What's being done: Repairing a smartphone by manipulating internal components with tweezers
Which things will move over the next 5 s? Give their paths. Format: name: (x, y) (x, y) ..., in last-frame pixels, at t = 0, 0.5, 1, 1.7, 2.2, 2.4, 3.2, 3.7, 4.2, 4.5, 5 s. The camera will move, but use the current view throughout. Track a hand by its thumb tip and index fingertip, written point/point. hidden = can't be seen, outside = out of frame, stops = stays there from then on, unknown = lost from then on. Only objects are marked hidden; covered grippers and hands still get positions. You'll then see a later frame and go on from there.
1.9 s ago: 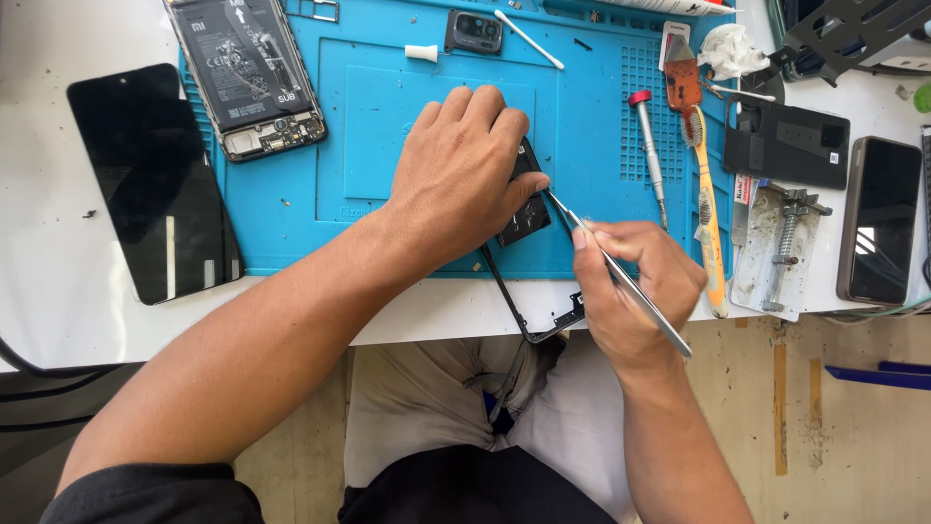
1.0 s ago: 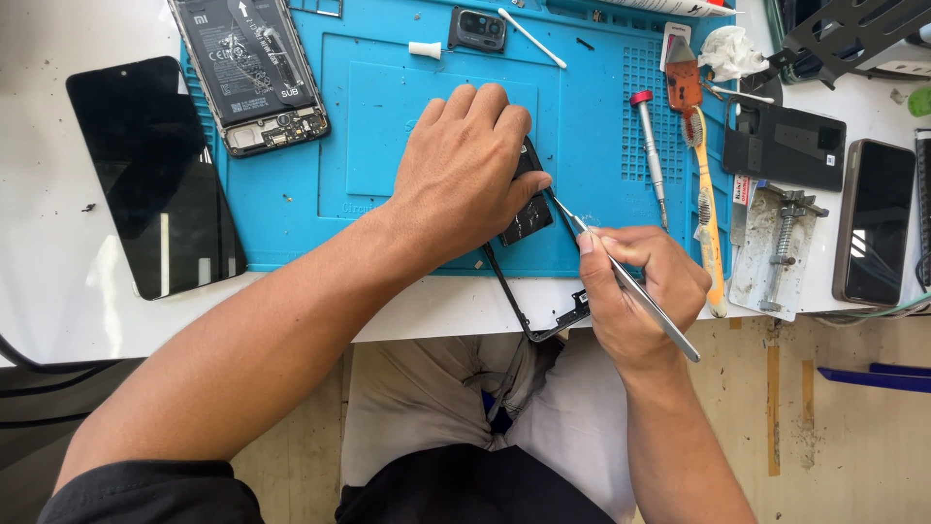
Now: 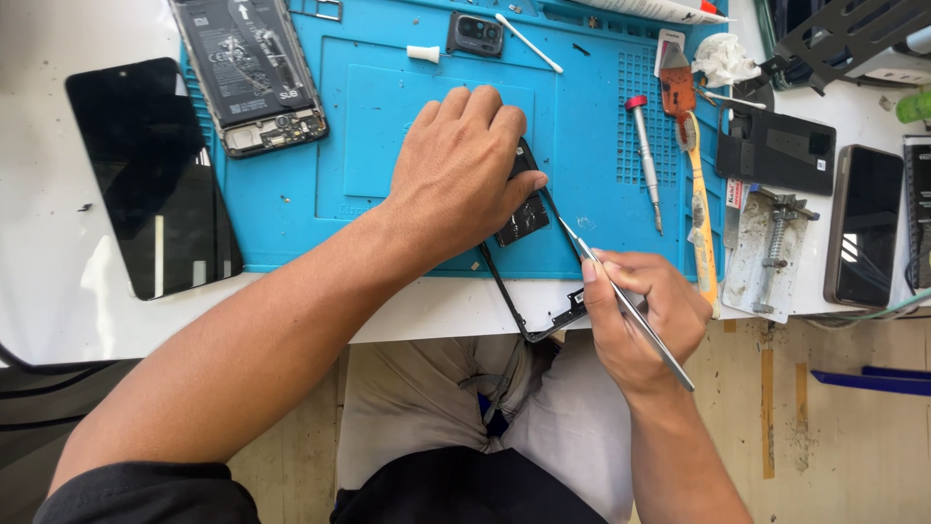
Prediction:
metal tweezers: (627, 304) (620, 296) (623, 301) (618, 271) (634, 294) (624, 278) (626, 281) (631, 299) (617, 282) (618, 276) (624, 288)
right hand: (589, 262)/(606, 278) (582, 257)/(603, 273) (585, 263)/(603, 278) (578, 233)/(598, 246) (591, 252)/(608, 265) (582, 238)/(602, 249) (586, 241)/(602, 251) (590, 259)/(607, 269) (581, 243)/(598, 258) (580, 241)/(597, 250) (586, 249)/(601, 268)

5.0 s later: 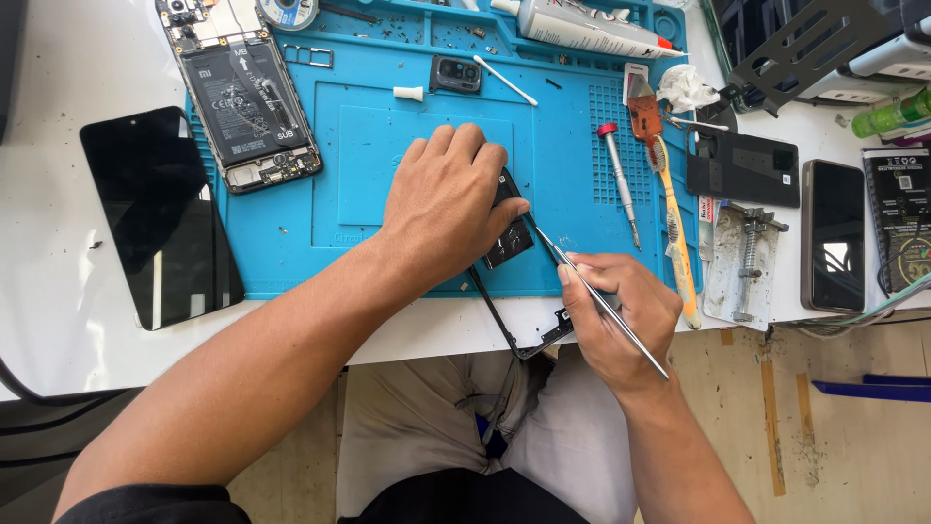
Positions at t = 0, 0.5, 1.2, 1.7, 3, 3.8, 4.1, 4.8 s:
metal tweezers: (602, 301) (593, 281) (605, 297) (610, 303) (633, 300) (633, 298) (639, 297) (618, 314)
black phone midframe: (506, 258) (503, 255) (510, 259) (512, 262) (513, 266) (516, 273) (522, 269) (508, 269)
left hand: (519, 203)/(494, 168) (520, 206)/(494, 166) (532, 205)/(505, 164) (530, 205)/(508, 163) (523, 201)/(510, 160) (525, 213)/(518, 179) (532, 204)/(523, 167) (511, 208)/(503, 178)
right hand: (564, 267)/(580, 284) (553, 244)/(570, 261) (566, 269)/(588, 271) (571, 274)/(594, 266) (592, 272)/(604, 263) (596, 263)/(611, 258) (596, 259)/(610, 259) (575, 280)/(587, 290)

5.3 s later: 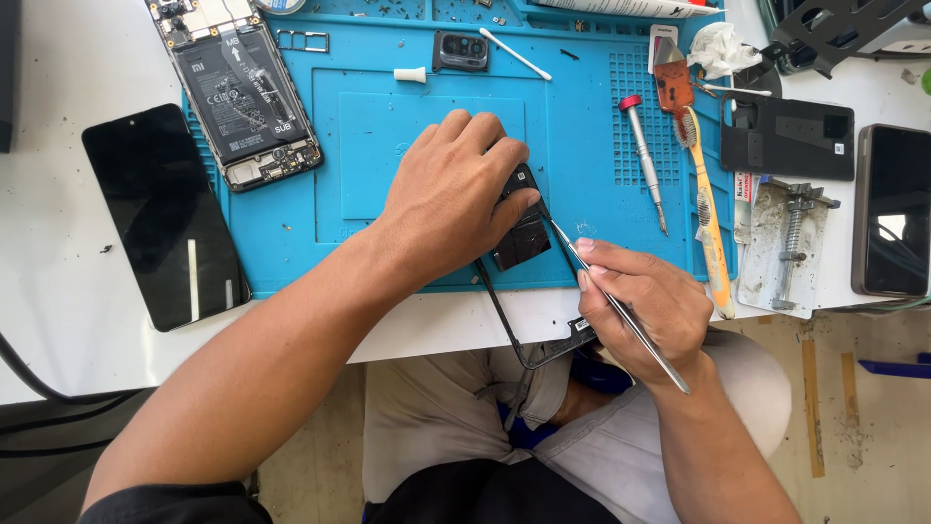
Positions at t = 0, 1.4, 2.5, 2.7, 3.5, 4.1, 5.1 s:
metal tweezers: (620, 306) (607, 299) (592, 258) (592, 249) (618, 266) (618, 256) (719, 190)
black phone midframe: (522, 259) (521, 257) (524, 259) (527, 259) (535, 266) (531, 265) (562, 279)
left hand: (526, 195)/(515, 163) (521, 194)/(512, 160) (525, 224)/(516, 111) (524, 222)/(515, 113) (530, 228)/(531, 146) (530, 227)/(533, 145) (465, 89)/(507, 61)
right hand: (576, 271)/(588, 283) (568, 264)/(577, 277) (553, 222)/(558, 232) (550, 214)/(558, 225) (577, 214)/(583, 228) (563, 208)/(576, 218) (674, 181)/(669, 214)

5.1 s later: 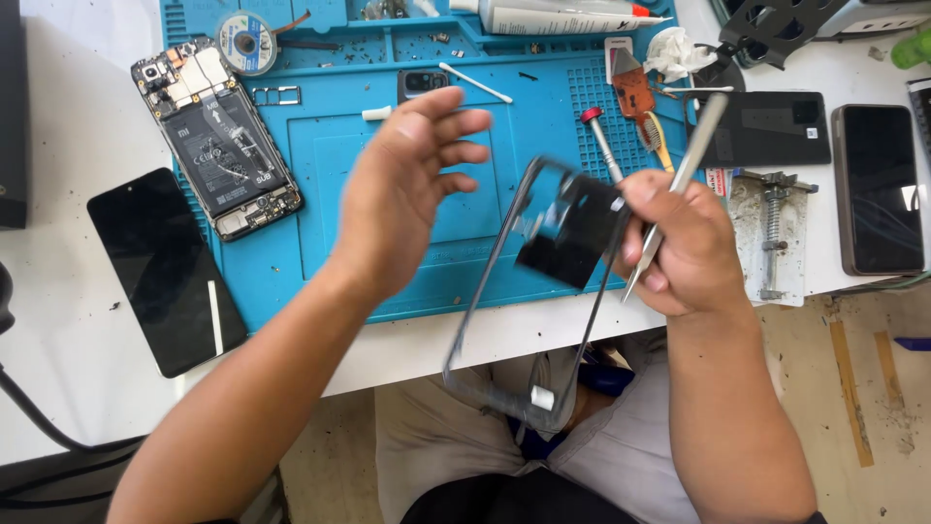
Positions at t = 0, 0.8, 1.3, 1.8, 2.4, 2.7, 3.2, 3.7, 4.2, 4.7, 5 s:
metal tweezers: (676, 192) (617, 248) (667, 315) (651, 318) (620, 335) (613, 333) (643, 322) (632, 328) (614, 329) (634, 329) (616, 328)
black phone midframe: (538, 291) (431, 229) (475, 247) (497, 277) (510, 287) (504, 283) (518, 294) (522, 295) (479, 261) (491, 280) (470, 245)
left hand: (414, 129)/(459, 95) (550, 269)/(488, 131) (553, 284)/(513, 173) (562, 292)/(530, 196) (579, 285)/(534, 201) (570, 285)/(519, 196) (569, 273)/(541, 207) (570, 271)/(543, 209) (551, 269)/(504, 178) (552, 277)/(523, 193) (549, 265)/(507, 175)
right hand: (633, 187)/(633, 219) (585, 230)/(561, 246) (600, 281)/(606, 275) (587, 280)/(598, 277) (575, 285)/(580, 285) (574, 282)/(577, 284) (578, 279)/(592, 278) (581, 278)/(587, 281) (571, 278)/(576, 280) (578, 279)/(587, 282) (570, 276)/(577, 284)

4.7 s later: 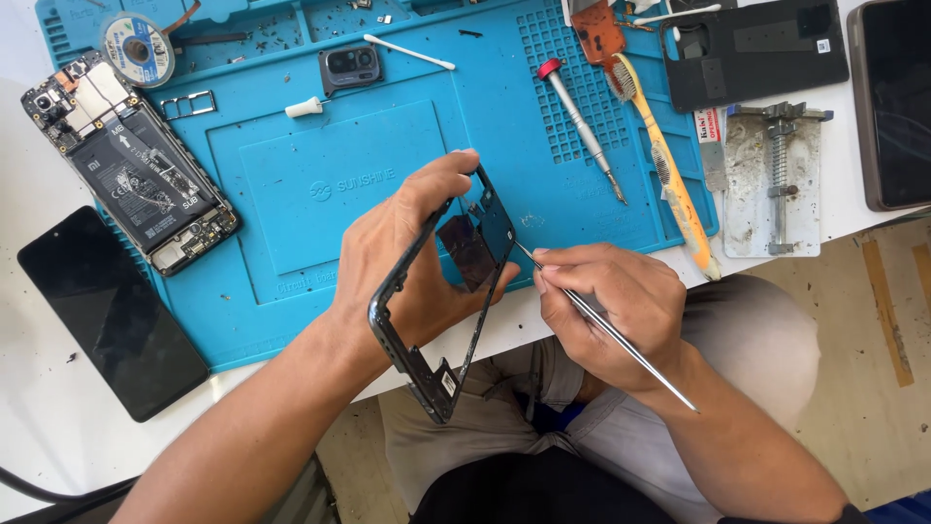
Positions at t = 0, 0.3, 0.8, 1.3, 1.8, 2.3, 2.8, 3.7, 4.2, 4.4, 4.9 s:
metal tweezers: (607, 326) (588, 325) (578, 311) (584, 276) (628, 314) (583, 332) (563, 325) (565, 328) (556, 315) (574, 317) (573, 322)
black phone midframe: (444, 287) (413, 252) (399, 242) (401, 241) (419, 256) (406, 222) (406, 215) (408, 222) stops
left hand: (516, 270)/(461, 186) (509, 260)/(441, 167) (498, 261)/(449, 155) (498, 262)/(455, 153) (522, 288)/(468, 177) (497, 291)/(460, 169) stops
right hand: (540, 274)/(550, 277) (532, 270)/(539, 279) (529, 248)/(535, 262) (521, 229)/(534, 241) (563, 273)/(587, 281) (538, 287)/(554, 299) (525, 273)/(544, 296) (527, 281)/(544, 299) (522, 266)/(535, 283) (530, 273)/(547, 283) (528, 278)/(545, 291)

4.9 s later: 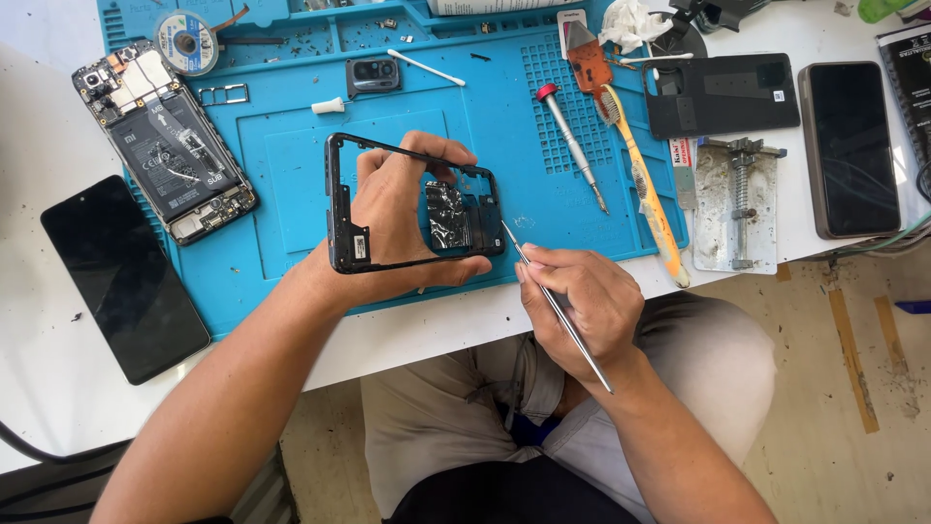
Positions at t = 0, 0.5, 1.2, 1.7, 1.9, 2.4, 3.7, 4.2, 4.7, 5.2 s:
metal tweezers: (557, 306) (566, 296) (562, 300) (577, 296) (572, 300) (568, 296) (569, 299) (567, 299) (554, 296) (565, 295)

